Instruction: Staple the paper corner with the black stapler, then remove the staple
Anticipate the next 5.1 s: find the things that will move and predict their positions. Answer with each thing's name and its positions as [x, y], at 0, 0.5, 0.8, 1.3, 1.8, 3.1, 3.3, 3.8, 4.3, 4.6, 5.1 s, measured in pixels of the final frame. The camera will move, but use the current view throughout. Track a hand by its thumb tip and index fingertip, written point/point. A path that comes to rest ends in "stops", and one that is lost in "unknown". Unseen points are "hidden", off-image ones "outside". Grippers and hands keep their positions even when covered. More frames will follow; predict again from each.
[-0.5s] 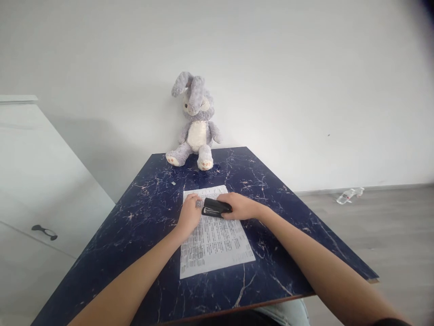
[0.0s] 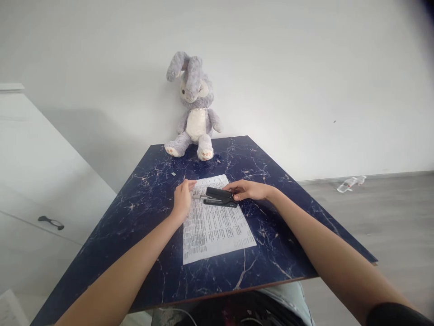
black stapler with orange button: [221, 197] [218, 196] [214, 189] [214, 189] [220, 195] stops
silver strip of staples: hidden hidden hidden hidden [192, 178] [240, 172] stops
left hand: [187, 179]/[197, 182] [186, 175]/[196, 179] [195, 178]/[200, 181] [200, 182]/[202, 183] [191, 176]/[196, 182] [175, 181]/[176, 178] [175, 181]/[177, 177] [184, 176]/[187, 180] [202, 184]/[208, 181] [201, 184]/[203, 184] [206, 196]/[206, 186]
right hand: [233, 200]/[221, 195] [220, 202]/[211, 196] [221, 189]/[208, 187] [221, 188]/[210, 187] [219, 201]/[224, 199] [245, 177]/[238, 171] [245, 177]/[236, 172] [229, 178]/[224, 177] [221, 200]/[215, 192] stops

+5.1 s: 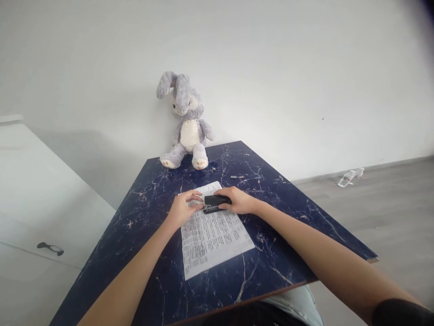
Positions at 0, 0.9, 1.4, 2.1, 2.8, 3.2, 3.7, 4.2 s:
black stapler with orange button: [218, 203] [218, 203] [220, 203] [244, 182] [235, 195] [232, 199] [246, 192] [220, 210]
left hand: [203, 206]/[202, 195] [205, 209]/[206, 209] [201, 209]/[202, 202] [211, 218]/[214, 202] [214, 223]/[226, 213] [215, 223]/[227, 215] [214, 224]/[226, 218] [193, 196]/[198, 199]
right hand: [220, 207]/[214, 200] [221, 207]/[214, 200] [221, 206]/[215, 199] [245, 186]/[238, 178] [233, 203]/[226, 197] [224, 204]/[221, 201] [245, 198]/[239, 195] [215, 214]/[218, 209]

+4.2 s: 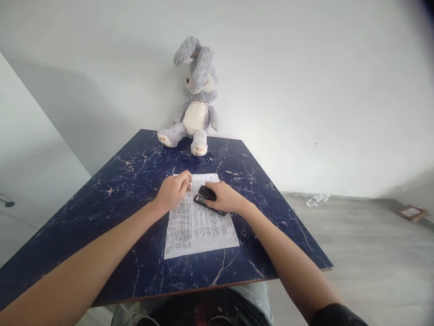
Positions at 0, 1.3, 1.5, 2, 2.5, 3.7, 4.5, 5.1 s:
black stapler with orange button: [210, 199] [183, 204] [198, 202] [217, 203] [213, 196] [211, 198] [201, 183] [201, 185]
printed white paper: [199, 216] [165, 230] [181, 225] [203, 216] stops
left hand: [188, 179]/[192, 183] [170, 167]/[177, 171] [176, 169]/[183, 172] [190, 189]/[195, 185] [187, 188]/[191, 183] [187, 175]/[192, 178] [185, 172]/[189, 174] [190, 177]/[193, 177]
right hand: [206, 201]/[210, 198] [168, 190]/[166, 192] [183, 191]/[178, 192] [206, 183]/[203, 184] [214, 199]/[206, 192] [217, 208]/[205, 196] [209, 184]/[195, 181] [209, 185]/[194, 181]

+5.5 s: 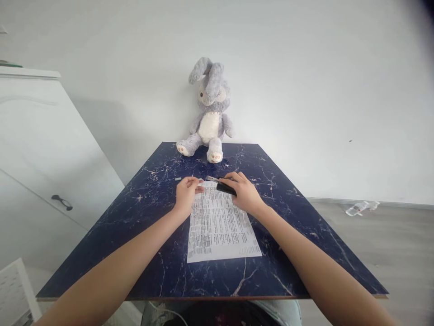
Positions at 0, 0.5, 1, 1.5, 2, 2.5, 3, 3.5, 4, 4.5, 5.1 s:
black stapler with orange button: [226, 187] [225, 206] [225, 206] [225, 206] [225, 205] [227, 195] stops
silver strip of staples: hidden [216, 186] [229, 179] [252, 178] hidden hidden hidden hidden hidden hidden hidden
left hand: [200, 177]/[200, 180] [216, 188]/[216, 188] [192, 174]/[194, 169] [182, 181]/[184, 181] [212, 189]/[207, 187] [215, 198]/[214, 195] [216, 199]/[215, 199] [215, 199]/[214, 199] [213, 198]/[215, 198] [212, 198]/[214, 198] [210, 189]/[211, 191]
right hand: [234, 191]/[220, 183] [220, 201]/[219, 192] [233, 181]/[232, 183] [256, 177]/[253, 178] [231, 201]/[223, 190] [228, 199]/[224, 194] stops

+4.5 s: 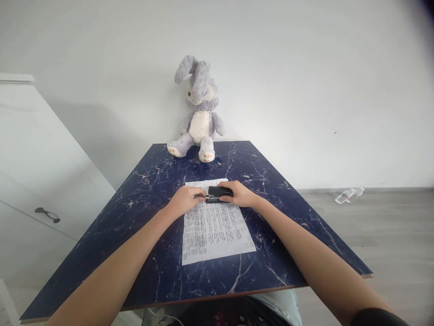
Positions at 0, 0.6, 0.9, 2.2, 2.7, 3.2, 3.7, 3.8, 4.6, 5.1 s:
black stapler with orange button: [220, 194] [220, 194] [220, 194] [221, 194] [221, 194] [226, 191] [233, 183] [233, 183] [240, 188] [242, 185]
left hand: [205, 198]/[208, 199] [202, 190]/[204, 192] [204, 191]/[202, 186] [206, 198]/[210, 197] [204, 199]/[208, 197] [201, 198]/[204, 197] [194, 189]/[201, 187] [193, 189]/[200, 188] [194, 194]/[201, 194] [200, 193]/[207, 193]
right hand: [220, 198]/[216, 192] [220, 198]/[217, 193] [220, 198]/[217, 192] [220, 198]/[217, 192] [220, 198]/[217, 192] [225, 194]/[221, 188] [236, 185]/[226, 180] [239, 185]/[228, 180] [238, 196]/[233, 184] [241, 192]/[234, 181]

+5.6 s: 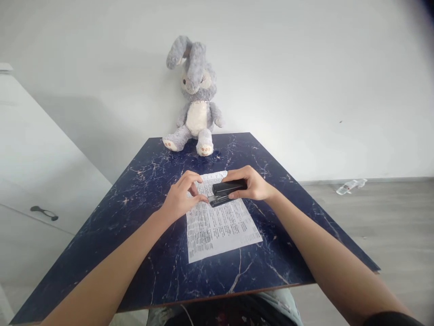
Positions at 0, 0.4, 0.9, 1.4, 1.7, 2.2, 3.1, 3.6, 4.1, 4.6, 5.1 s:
black stapler with orange button: [229, 191] [222, 193] [254, 177] [242, 182] [241, 186] [233, 186] [212, 193] [258, 202] [212, 199] [203, 203] [227, 203]
printed white paper: [218, 216] [218, 216] [217, 216] [213, 216] [213, 217] [211, 219] [211, 219] [251, 221] [207, 224] [197, 228] [223, 224]
left hand: [209, 197]/[202, 184] [208, 191]/[202, 184] [215, 205]/[219, 188] [212, 205]/[223, 196] [213, 209]/[230, 199] [214, 210]/[229, 201] [192, 185]/[202, 187] [194, 186]/[202, 190] [182, 181]/[189, 191] [182, 182]/[188, 193] [211, 203]/[214, 192]
right hand: [229, 198]/[221, 187] [222, 198]/[215, 187] [254, 181]/[246, 175] [242, 189]/[235, 182] [241, 192]/[233, 185] [224, 181]/[226, 185] [209, 196]/[213, 194] [254, 175]/[253, 175] [196, 181]/[194, 173] [191, 183]/[187, 172] [216, 180]/[215, 182]

